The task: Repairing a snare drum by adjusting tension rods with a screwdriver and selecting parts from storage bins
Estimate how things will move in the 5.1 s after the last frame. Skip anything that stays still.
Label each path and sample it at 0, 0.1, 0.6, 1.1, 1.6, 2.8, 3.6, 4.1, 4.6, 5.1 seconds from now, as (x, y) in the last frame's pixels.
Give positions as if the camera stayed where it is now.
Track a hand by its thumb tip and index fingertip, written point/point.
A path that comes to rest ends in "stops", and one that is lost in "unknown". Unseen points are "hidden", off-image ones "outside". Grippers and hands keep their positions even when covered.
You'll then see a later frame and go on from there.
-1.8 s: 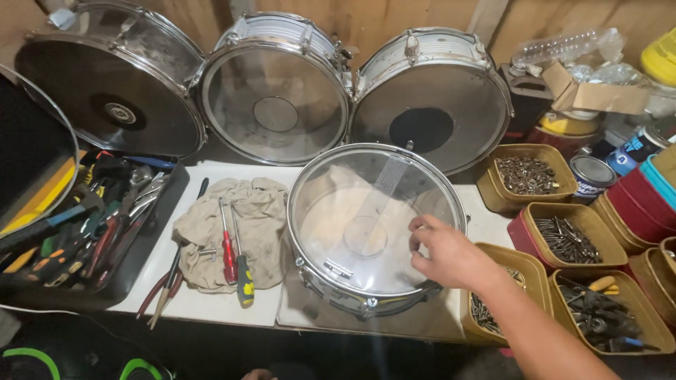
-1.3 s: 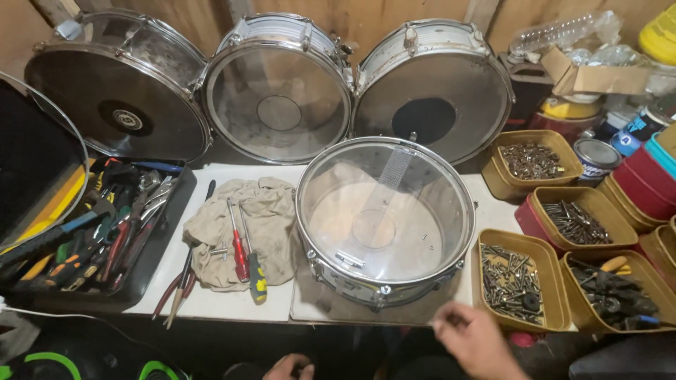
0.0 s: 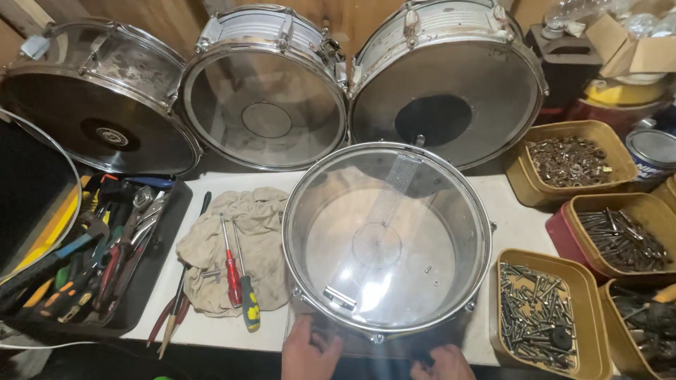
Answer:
small metal drum bracket: hidden hidden hidden hidden (343, 359) outside outside outside outside (339, 375)
left hand: (335, 338)/(320, 340) (333, 334)/(314, 343) (335, 327)/(336, 324) (315, 329)/(313, 336) (338, 366)/(339, 356) outside outside outside outside outside
right hand: (417, 364)/(429, 367) (418, 363)/(428, 364) (416, 356)/(437, 367) (388, 376)/outside (358, 354)/(355, 356) outside/(346, 377) outside outside outside (346, 369)/outside

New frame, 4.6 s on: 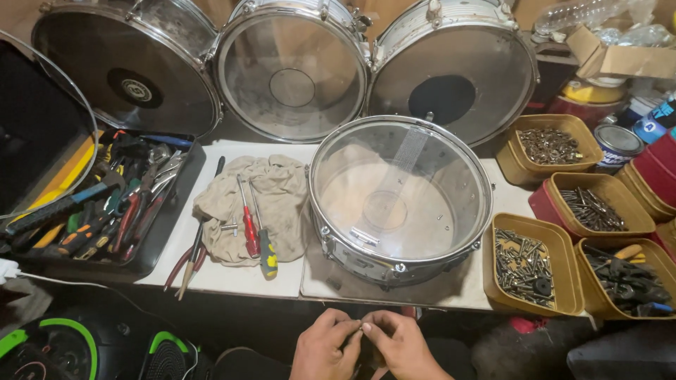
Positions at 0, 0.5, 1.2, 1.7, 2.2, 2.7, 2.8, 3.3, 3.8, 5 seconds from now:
small metal drum bracket: (360, 327) (355, 315) (360, 306) (354, 307) (359, 306) (361, 317) (363, 319) (312, 245) stops
left hand: (360, 330)/(362, 325) (354, 322)/(356, 316) (358, 315)/(362, 309) (352, 310)/(348, 309) (356, 306)/(357, 303) (362, 323)/(360, 318) (365, 325)/(362, 319) (320, 245)/(314, 231) stops
right hand: (364, 323)/(363, 328) (360, 314)/(358, 326) (362, 305)/(362, 316) (361, 308)/(351, 306) (364, 310)/(359, 305) (364, 315)/(363, 326) (365, 316)/(370, 332) (372, 320)/(369, 330) (385, 330)/(382, 334) (399, 326)/(394, 322)

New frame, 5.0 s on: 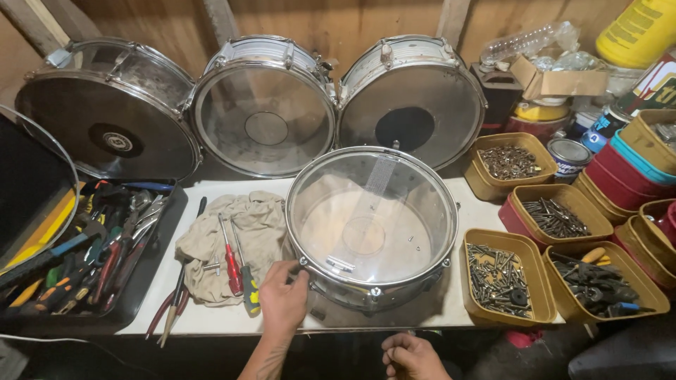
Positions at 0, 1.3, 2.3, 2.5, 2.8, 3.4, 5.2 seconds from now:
small metal drum bracket: (294, 274) (365, 306) (333, 337) (322, 365) hidden hidden (401, 263)
left hand: (302, 272)/(300, 263) (375, 300)/(373, 304) (345, 326)/(342, 326) (337, 360)/(335, 362) (326, 368)/(323, 360) (316, 337)/(322, 320) unknown
right hand: (389, 351)/(384, 347) (400, 360)/(393, 356) (443, 353)/(432, 350) (446, 338)/(438, 344) (438, 357)/(428, 347) (431, 375)/(419, 361) unknown

